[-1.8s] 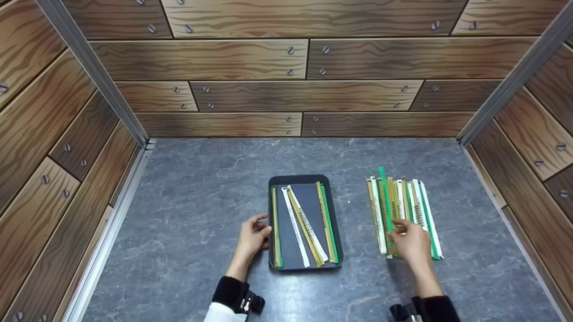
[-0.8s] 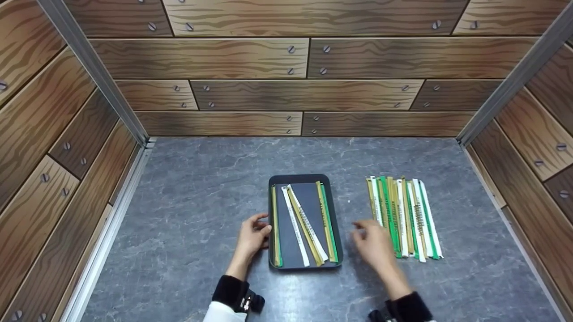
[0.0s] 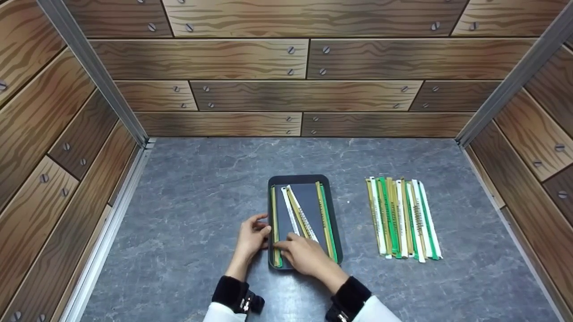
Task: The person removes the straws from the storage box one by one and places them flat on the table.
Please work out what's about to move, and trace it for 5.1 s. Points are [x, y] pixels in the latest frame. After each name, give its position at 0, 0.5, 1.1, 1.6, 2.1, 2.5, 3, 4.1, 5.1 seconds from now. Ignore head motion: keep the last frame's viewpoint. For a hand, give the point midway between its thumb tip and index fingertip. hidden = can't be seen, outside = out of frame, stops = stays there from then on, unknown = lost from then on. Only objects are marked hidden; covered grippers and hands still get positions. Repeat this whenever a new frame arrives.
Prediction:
gold wrapped straw: [275, 225] [287, 223] [289, 223] [295, 212] [323, 216] [322, 217] [323, 220] [408, 215] [407, 214]
green wrapped straw: [278, 233] [286, 224] [278, 228] stops
right hand: [286, 250] [300, 249] [305, 242] [307, 241] [334, 234] [326, 227] [325, 225] [415, 221] [348, 220]

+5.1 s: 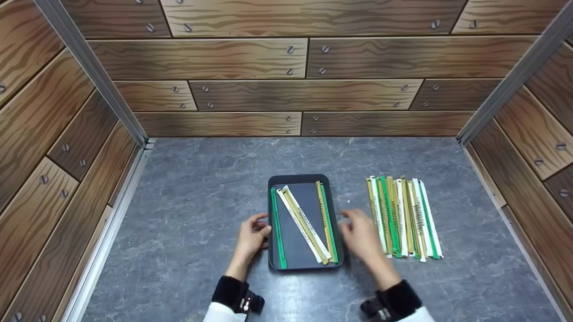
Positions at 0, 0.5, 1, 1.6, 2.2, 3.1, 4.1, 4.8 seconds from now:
green wrapped straw: [329, 223] [329, 223] [319, 219] [316, 221] [317, 222] [385, 215] [396, 216] [396, 216]
gold wrapped straw: [325, 222] [325, 222] [316, 220] [314, 219] stops
right hand: [348, 219] [328, 233] [329, 240] [327, 235] [329, 225] [391, 220] [385, 217] [326, 233]

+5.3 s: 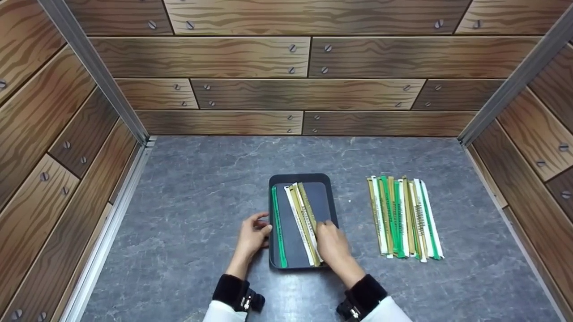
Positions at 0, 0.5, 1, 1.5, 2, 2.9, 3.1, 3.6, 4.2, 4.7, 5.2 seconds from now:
gold wrapped straw: [312, 221] [315, 218] [317, 213] [343, 208] [388, 214] hidden hidden hidden hidden hidden hidden
white wrapped straw: [308, 223] [308, 223] [308, 223] [308, 223] [308, 223] [308, 223] [308, 223] [308, 223] [310, 221] [314, 223] [323, 222]
right hand: [328, 236] [328, 231] [330, 225] [352, 220] [397, 223] [368, 219] [342, 225] [316, 233] [319, 233] [323, 233] [332, 231]

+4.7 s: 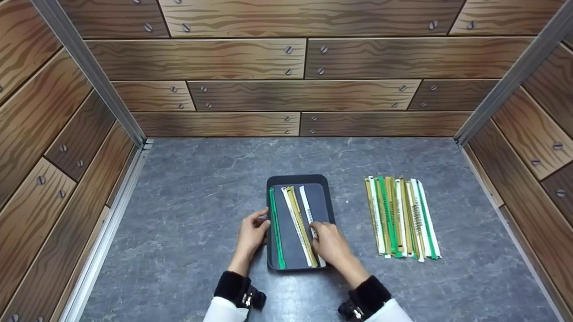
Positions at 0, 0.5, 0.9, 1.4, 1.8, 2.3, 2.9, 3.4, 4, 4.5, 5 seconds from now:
white wrapped straw: [312, 224] [320, 223] [369, 217] [404, 214] stops
gold wrapped straw: [304, 225] [304, 225] [304, 225] [304, 225] [304, 225] [304, 225] [301, 224] [301, 225] [306, 224] [320, 213] [363, 213]
gold wrapped straw: [301, 226] [301, 226] [301, 226] [301, 226] [301, 226] [301, 226] [300, 225] [300, 225] [306, 226] [315, 223] [315, 223]
left hand: [277, 216] [277, 217] [278, 217] [278, 217] [278, 217] [278, 217] [278, 228] stops
right hand: [321, 234] [330, 232] [376, 224] [410, 220] [365, 222] [314, 235] [312, 236] [312, 237] [315, 230] [327, 225] [369, 222]

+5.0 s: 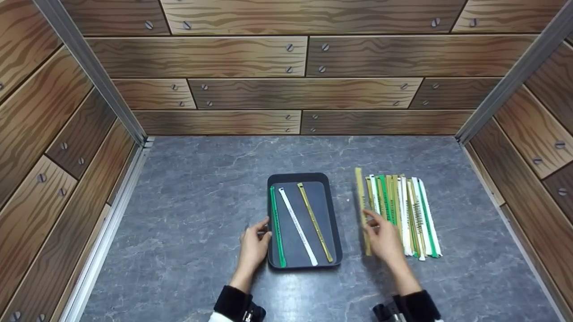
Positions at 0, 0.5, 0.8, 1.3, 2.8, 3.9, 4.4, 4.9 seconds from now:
gold wrapped straw: [364, 211] [392, 213] [394, 213] [394, 213] [394, 213] hidden hidden hidden
gold wrapped straw: [316, 222] [316, 222] [316, 222] [316, 222] [311, 223] [382, 213] [397, 213] [397, 213]
right hand: [370, 220] [398, 217] [399, 213] [344, 219] [323, 235] [392, 227] [406, 222] [352, 222]

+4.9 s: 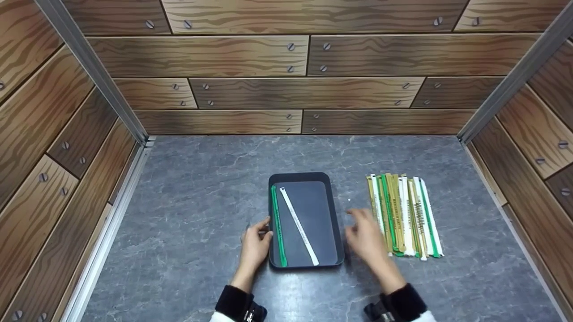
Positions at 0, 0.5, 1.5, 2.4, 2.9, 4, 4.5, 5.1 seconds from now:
white wrapped straw: [300, 226] [300, 226] [304, 226] [383, 207] [406, 210] [406, 215] stops
green wrapped straw: [278, 226] [278, 226] [278, 226] [278, 226] [278, 226] [278, 226] [278, 226] [298, 220]
right hand: [354, 221] [312, 240] [321, 243] [394, 223] [415, 223] [292, 248] [296, 245] [312, 242]

